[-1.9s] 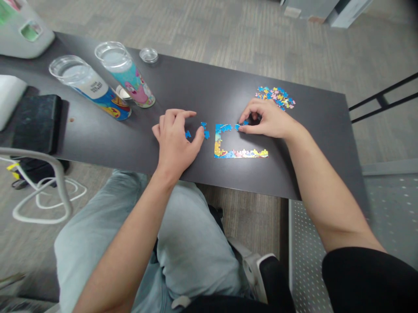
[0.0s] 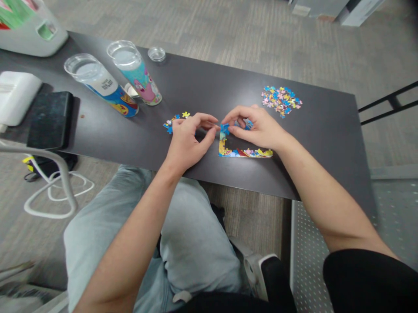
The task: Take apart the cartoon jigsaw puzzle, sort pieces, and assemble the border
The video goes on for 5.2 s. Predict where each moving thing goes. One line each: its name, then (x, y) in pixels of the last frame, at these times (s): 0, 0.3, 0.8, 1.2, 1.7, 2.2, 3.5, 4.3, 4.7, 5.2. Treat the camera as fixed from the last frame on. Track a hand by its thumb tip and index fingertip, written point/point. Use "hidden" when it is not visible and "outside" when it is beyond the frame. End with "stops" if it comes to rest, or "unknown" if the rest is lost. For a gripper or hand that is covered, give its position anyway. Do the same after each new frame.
blue puzzle edge piece: (225, 129) (238, 125) (239, 126) stops
left hand: (218, 135)/(222, 126) (229, 150)/(234, 133) (230, 153)/(236, 132) (231, 153)/(234, 132) (231, 154)/(234, 132) (232, 155)/(236, 132) (232, 155)/(236, 132) (187, 120)/(186, 106) (174, 130)/(174, 123) (155, 115)/(164, 112)
right hand: (224, 133)/(223, 126) (234, 128)/(236, 123) (234, 133)/(240, 126) (240, 132)/(245, 123) (240, 134)/(245, 128) (237, 133)/(246, 127) (245, 135)/(251, 127) (245, 120)/(250, 117) (248, 116)/(252, 116) (228, 124)/(230, 123)

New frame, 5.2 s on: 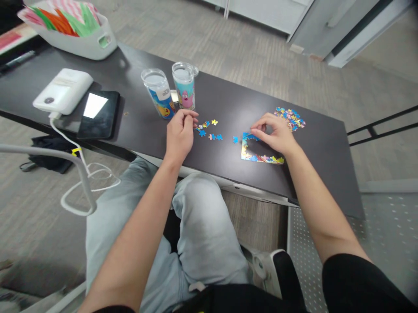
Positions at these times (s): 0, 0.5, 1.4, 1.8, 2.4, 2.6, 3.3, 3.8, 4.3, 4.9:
blue knobbed puzzle piece: (202, 133) (202, 133) (202, 133) (202, 133) (202, 133) (202, 133) (204, 136) (265, 124) (272, 134) (278, 137)
left hand: (188, 118)/(196, 117) (193, 119)/(199, 117) (182, 107)/(192, 114) (186, 109)/(195, 115) (190, 106)/(196, 116) (188, 108)/(195, 116) (186, 108)/(197, 116) (197, 114)/(199, 120) (200, 119)/(196, 122) (201, 120)/(197, 122)
right hand: (249, 132)/(249, 132) (218, 139)/(216, 136) (203, 135)/(200, 130) (216, 130)/(209, 127) (216, 141)/(217, 137) (218, 127)/(214, 123) (208, 140)/(210, 136) (262, 126)/(266, 122) (268, 136)/(268, 132) (271, 139)/(270, 132)

